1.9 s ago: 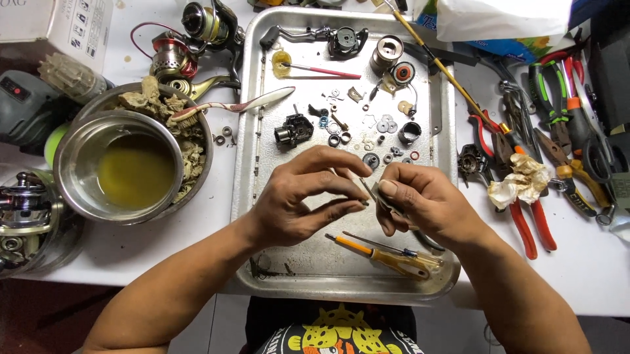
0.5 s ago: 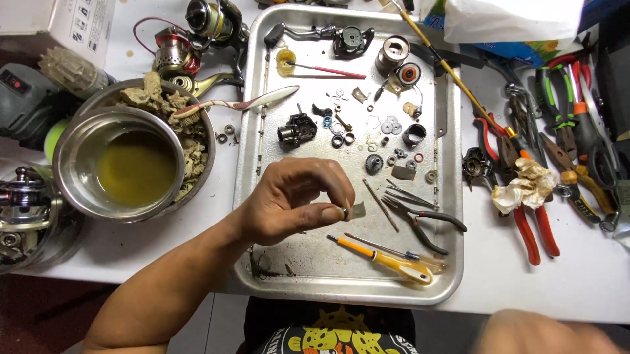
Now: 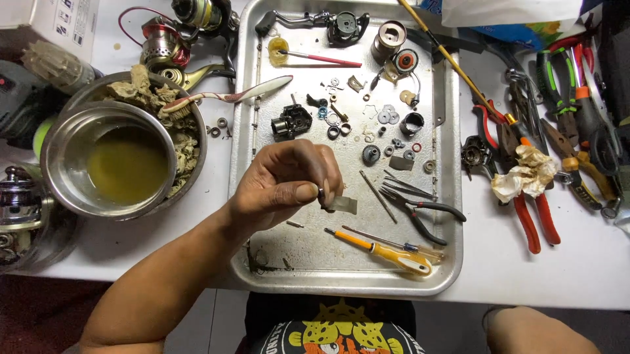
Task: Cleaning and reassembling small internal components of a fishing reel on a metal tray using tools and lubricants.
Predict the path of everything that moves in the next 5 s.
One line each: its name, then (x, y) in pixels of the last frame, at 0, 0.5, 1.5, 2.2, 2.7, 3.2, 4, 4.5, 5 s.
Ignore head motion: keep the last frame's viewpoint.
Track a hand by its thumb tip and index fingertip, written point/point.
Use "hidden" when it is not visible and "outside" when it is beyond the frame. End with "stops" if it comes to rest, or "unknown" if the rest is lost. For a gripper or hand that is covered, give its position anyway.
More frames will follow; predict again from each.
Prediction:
small worn gray sandpaper scrap: (343, 205) (346, 200) hidden (370, 178) (375, 48) hidden hidden hidden hidden
small metal bushing: (321, 194) (326, 183) hidden hidden hidden hidden (335, 134) hidden hidden
long black sandpaper strip: (453, 42) (453, 42) (453, 42) (453, 42) (453, 42) (453, 42) (453, 42) (448, 40) (551, 67)
left hand: (316, 192)/(323, 192) (317, 182)/(323, 182) (351, 182)/(352, 180) (347, 174)/(353, 168) (350, 179)/(352, 176) (331, 154)/(333, 150) (336, 147)/(334, 129) (333, 150)/(338, 139) (323, 141)/(329, 135)

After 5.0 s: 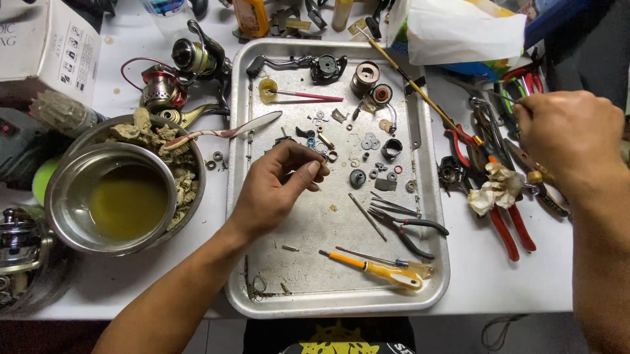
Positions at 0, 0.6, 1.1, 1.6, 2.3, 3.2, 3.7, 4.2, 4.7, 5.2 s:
long black sandpaper strip: (504, 97) (326, 220) (342, 210) (345, 220) (321, 212) (319, 208) (319, 198) (323, 190) (307, 194) (298, 197)
black-handled scissors: (558, 145) (558, 145) (558, 145) (558, 145) (559, 134) hidden hidden (605, 156) (430, 181) (466, 185)
left hand: (316, 169)/(320, 163) (337, 193)/(342, 182) (344, 205)/(340, 198) (345, 204)/(345, 201) (333, 190)/(328, 193) (332, 185)/(327, 182) (327, 174)/(323, 174) (324, 170)/(315, 177) (321, 173)/(313, 184) (318, 172)/(305, 185)
right hand: (516, 106)/(528, 116) (365, 180)/(348, 170) (365, 180)/(353, 177) (376, 174)/(369, 168) (544, 165)/(573, 162) unknown

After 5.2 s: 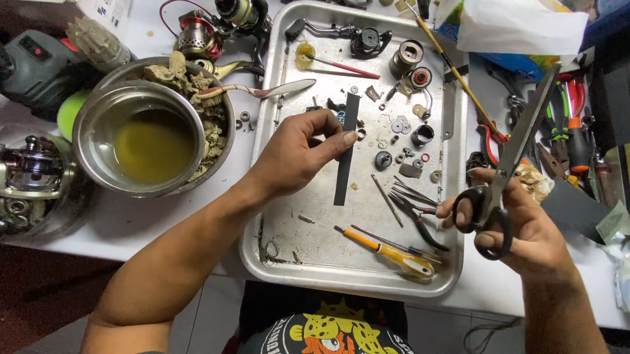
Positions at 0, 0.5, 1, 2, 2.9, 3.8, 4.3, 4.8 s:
long black sandpaper strip: (346, 149) (359, 163) (359, 167) (358, 149) (364, 157) (377, 169) hidden hidden
black-handled scissors: (504, 172) (425, 220) (417, 218) (578, 165) (591, 182) hidden hidden hidden
dark sandpaper sheet: (576, 208) (576, 208) (576, 208) (576, 208) (561, 219) (552, 119) stops
left hand: (354, 138)/(338, 150) (367, 155)/(353, 164) (368, 159)/(356, 169) (363, 149)/(359, 154) (369, 158)/(359, 164) (382, 169)/(383, 168) (364, 141)/(366, 157) (340, 108)/(360, 122)
right hand: (487, 238)/(475, 181) (451, 268)/(429, 215) (442, 255)/(423, 216) (579, 189)/(595, 161) (576, 214)/(599, 203) (422, 182)/(427, 165) outside (620, 155)/outside

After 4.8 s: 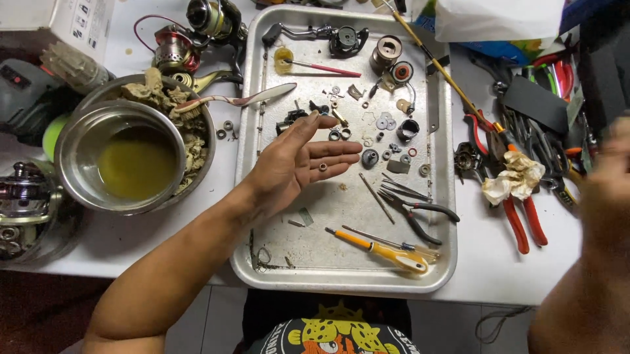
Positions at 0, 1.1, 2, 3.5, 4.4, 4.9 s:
small metal bushing: (323, 167) (354, 166) hidden (327, 163) stops
small metal bit: (296, 223) (296, 223) (296, 223) hidden (290, 193) (296, 180)
left hand: (313, 114)/(337, 126) (350, 172)/(348, 168) (341, 182)/(339, 180) (286, 213)/(281, 213) (284, 191)/(275, 195) (294, 186)/(283, 190)
right hand: (602, 138)/(618, 124) (356, 162)/(352, 167) (363, 214)/(370, 194) (318, 217)/(316, 208) (318, 226)/(315, 211) (348, 160)/(342, 153)

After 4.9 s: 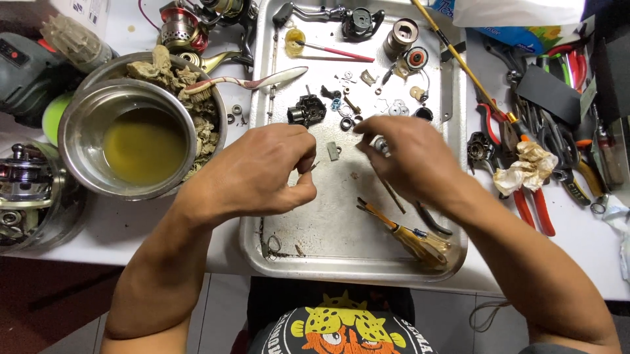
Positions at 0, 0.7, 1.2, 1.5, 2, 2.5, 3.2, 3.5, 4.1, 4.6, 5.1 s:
crumpled stained tissue: (526, 168) (526, 168) (526, 168) (526, 168) (526, 168) (532, 180) (396, 160) (391, 153) (384, 157) (385, 169) (391, 163)
orange and black bit driver: (517, 133) (517, 133) (517, 133) (522, 128) (535, 144) (484, 150) (408, 159) (409, 148) (400, 151) (403, 164) (408, 161)
small metal bit: (313, 166) (329, 167) (339, 138) (346, 137) (359, 148) (371, 159) hidden hidden hidden hidden hidden
left hand: (311, 172)/(299, 177) (333, 163)/(324, 169) (331, 140)/(335, 137) (342, 141)/(341, 144) (345, 139)/(360, 139) (367, 160)/(370, 155) (373, 175)/(374, 166) (372, 171)/(371, 156) (368, 165)/(361, 164) (367, 173)/(361, 178) (367, 161)/(362, 169)
right hand: (362, 147)/(357, 140) (536, 146)/(551, 142) (510, 166)/(538, 161) (522, 134)/(538, 130) (518, 151)/(523, 123) (518, 193)/(559, 165) (385, 177)/(382, 158) (380, 172)/(385, 156) (378, 169)/(370, 159) (383, 182)/(367, 171) (381, 178)/(376, 158)

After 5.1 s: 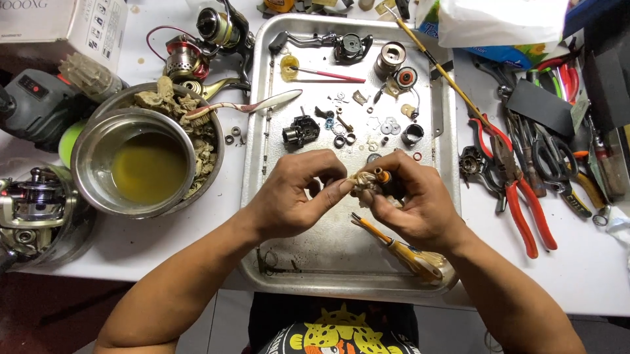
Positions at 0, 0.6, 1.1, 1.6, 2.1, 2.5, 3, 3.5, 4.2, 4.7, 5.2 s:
crumpled stained tissue: (364, 183) (368, 176) (524, 125) (549, 136) stops
orange and black bit driver: (387, 179) (393, 172) (553, 122) (450, 183) (392, 193) (396, 202) (551, 155) (554, 149) (555, 161) stops
small metal bit: hidden (353, 175) (349, 178) (361, 176) (361, 182) (362, 190) hidden hidden hidden hidden hidden
left hand: (350, 179)/(346, 187) (351, 173)/(348, 178) (345, 172)/(338, 186) (351, 178)/(353, 176) (354, 185)/(353, 182) (361, 196)/(360, 190) (329, 155)/(328, 143) (330, 153)/(323, 138) (319, 153)/(305, 153) (302, 159)/(318, 145) (316, 166)/(317, 102)
right hand: (364, 195)/(360, 176) (371, 186)/(366, 171) (522, 118)/(532, 113) (425, 193)/(422, 172) (384, 203)/(375, 179) (382, 205)/(371, 190) (541, 157)/(554, 141) (549, 144)/(566, 125) (430, 155)/(442, 154) (431, 161)/(432, 172) (426, 165)/(420, 173)

